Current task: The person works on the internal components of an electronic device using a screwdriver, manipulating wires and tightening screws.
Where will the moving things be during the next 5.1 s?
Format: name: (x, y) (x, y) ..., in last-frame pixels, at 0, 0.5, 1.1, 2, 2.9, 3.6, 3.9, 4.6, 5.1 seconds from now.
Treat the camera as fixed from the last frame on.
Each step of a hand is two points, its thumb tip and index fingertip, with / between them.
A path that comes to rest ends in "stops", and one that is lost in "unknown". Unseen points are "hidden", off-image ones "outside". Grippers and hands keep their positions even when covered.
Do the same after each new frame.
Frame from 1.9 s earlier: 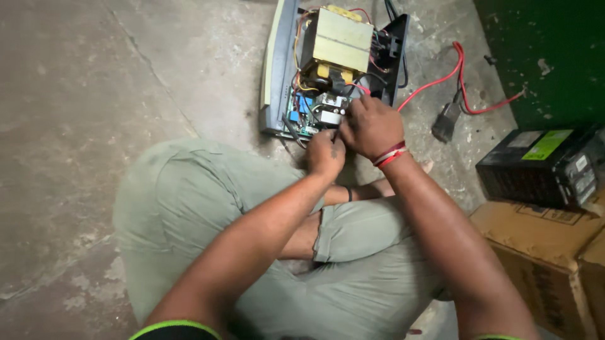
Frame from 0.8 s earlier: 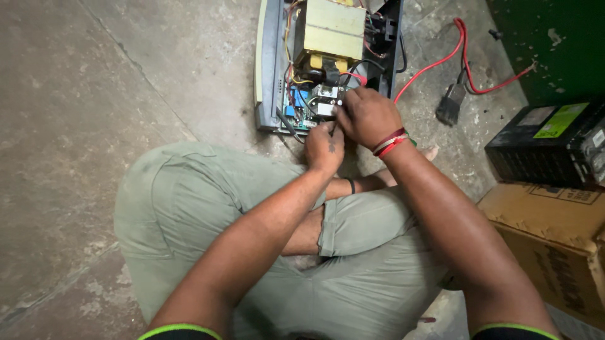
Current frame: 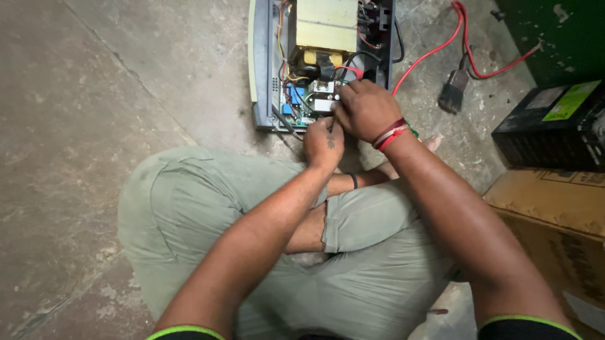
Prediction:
green-handled screwdriver with yellow shaft: (415, 133) (415, 133) (415, 133) (415, 133) (410, 136) (528, 56) (467, 65) (431, 63) (414, 68)
left hand: (339, 118)/(340, 119) (341, 127)/(347, 128) (339, 125)/(344, 131) (352, 134)/(355, 136) (338, 102)/(337, 92) (346, 98)/(366, 74) (356, 98)/(365, 82) (352, 100)/(353, 86) (336, 108)/(343, 102)
right hand: (336, 107)/(345, 97) (334, 104)/(341, 94) (333, 108)/(343, 100) (334, 105)/(343, 103) (399, 141)/(399, 122) (505, 59)/(534, 31) (442, 66)/(468, 32) (385, 71)/(412, 47) (377, 82)/(387, 53)

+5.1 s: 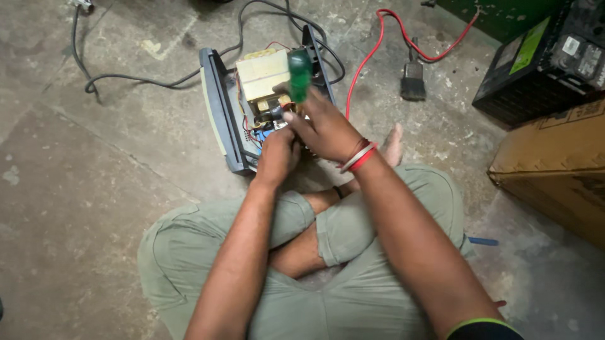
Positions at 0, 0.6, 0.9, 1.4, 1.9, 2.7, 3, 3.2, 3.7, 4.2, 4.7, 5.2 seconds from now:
green-handled screwdriver with yellow shaft: (298, 99) (304, 93) (306, 80) (283, 91) (310, 99) (264, 86) (257, 79) (259, 69) (260, 86) (291, 99) (410, 74) (390, 110)
left hand: (298, 140)/(302, 132) (301, 131)/(302, 123) (304, 130)/(302, 124) (298, 133)/(301, 118) (302, 133)/(300, 117) (298, 132)/(298, 125) (297, 129)/(297, 119) (294, 129)/(295, 109) (297, 128)/(298, 113) (298, 139)/(294, 123) (192, 135)/(187, 120) (206, 141)/(216, 134)
right hand: (287, 117)/(285, 93) (292, 110)/(313, 34) (304, 69)/(309, 25) (293, 47)/(294, 30) (354, 0)/outside (245, 54)/(253, 72) (251, 5)/(258, 17) outside (276, 29)/(297, 67) (274, 37)/(285, 57) (388, 75)/(404, 66) (387, 111)/(401, 103)

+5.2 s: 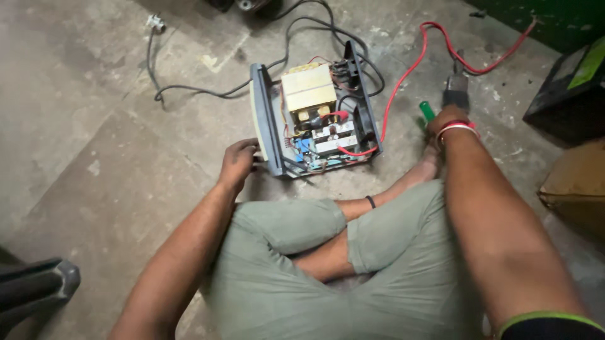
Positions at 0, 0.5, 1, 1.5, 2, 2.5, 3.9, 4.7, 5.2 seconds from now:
open grey power inverter with transformer: (315, 113) (315, 113) (311, 120) (312, 120) (306, 113) (298, 110) (310, 109) stops
green-handled screwdriver with yellow shaft: (434, 123) (432, 139) (432, 139) (432, 139) (432, 139) (432, 139) (432, 139) (404, 121) (485, 88)
left hand: (252, 145)/(261, 140) (186, 116)/(175, 117) (243, 99)/(255, 96) (258, 101)/(270, 102) (197, 110)/(214, 106) (262, 110)/(231, 101) (339, 161)/(333, 144) (333, 173)/(331, 170) (319, 158)/(325, 157)
right hand: (431, 124)/(446, 117) (405, 92)/(415, 85) (390, 103)/(398, 94) (383, 110)/(389, 102) (379, 110)/(382, 102) (394, 93)/(399, 98) (338, 152)/(328, 129) (403, 120)/(412, 117) (506, 55)/(519, 42)

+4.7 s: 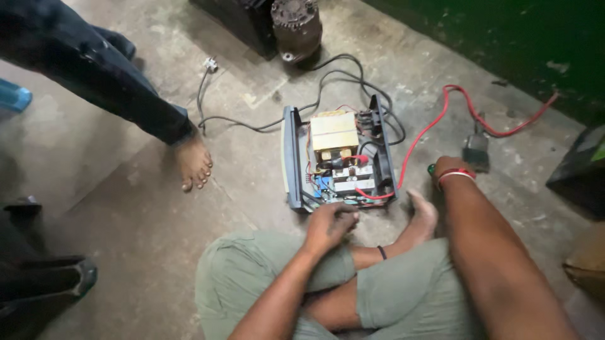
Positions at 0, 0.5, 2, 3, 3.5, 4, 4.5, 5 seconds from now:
green-handled screwdriver with yellow shaft: (434, 171) (517, 153) (425, 172) (407, 192) (405, 191) (406, 198) stops
left hand: (356, 216)/(355, 213) (344, 198)/(350, 198) (314, 196)/(318, 190) (302, 210)/(302, 201) (307, 214)/(305, 206) stops
right hand: (433, 170)/(443, 167) (537, 125)/(552, 114) (462, 157)/(490, 153) (424, 197)/(433, 187) (423, 195)/(430, 186) (424, 202)/(434, 196) stops

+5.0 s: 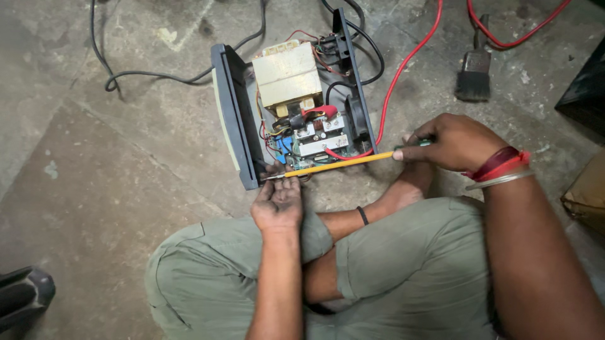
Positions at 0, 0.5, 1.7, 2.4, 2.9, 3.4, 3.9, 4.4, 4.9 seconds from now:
green-handled screwdriver with yellow shaft: (381, 156) (381, 154) (370, 178) (337, 225) (351, 235) (396, 240) (436, 255) (444, 260) (456, 207)
left hand: (266, 183)/(266, 174) (239, 177)/(238, 176) (261, 167)/(246, 166) (262, 165)/(248, 162) (258, 162)/(236, 146) (282, 199)/(277, 201) (285, 179)/(282, 182) (289, 176)/(286, 171) (293, 182)/(287, 180)
right hand: (403, 159)/(417, 143) (400, 152)/(416, 143) (393, 190)/(390, 169) (352, 244)/(351, 227) (371, 257)/(371, 241) (419, 264)/(419, 245) (454, 280)/(455, 262) (460, 282)/(457, 260) (501, 253)/(494, 224)

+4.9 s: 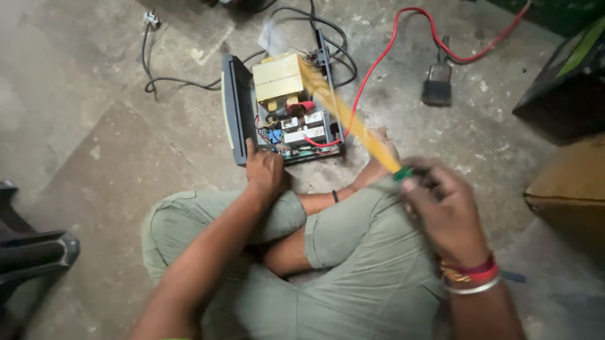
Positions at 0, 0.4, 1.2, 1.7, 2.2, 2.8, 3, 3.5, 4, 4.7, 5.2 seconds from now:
open grey power inverter with transformer: (283, 106) (274, 93) (265, 78) (262, 85) (262, 85) (262, 85) (262, 85) (263, 82) stops
green-handled screwdriver with yellow shaft: (373, 146) (343, 64) (317, 92) (279, 133) (293, 161) (312, 173) stops
left hand: (279, 163)/(275, 162) (222, 131)/(227, 131) (184, 90)/(188, 89) (209, 138)/(212, 140) (193, 138)/(195, 137) (227, 138)/(234, 143) (222, 140)/(229, 145) (197, 117)/(200, 114) (198, 112)/(198, 110) (193, 113)/(194, 111) (192, 116)/(192, 115)
right hand: (404, 180)/(404, 162) (325, 81)/(327, 72) (302, 109)/(302, 100) (285, 147)/(287, 133) (309, 167)/(310, 166) (228, 139)/(228, 135) (224, 138)/(224, 133) (216, 117)/(216, 115) (217, 119)/(218, 117) (214, 122)/(217, 122) (215, 125)/(218, 125)

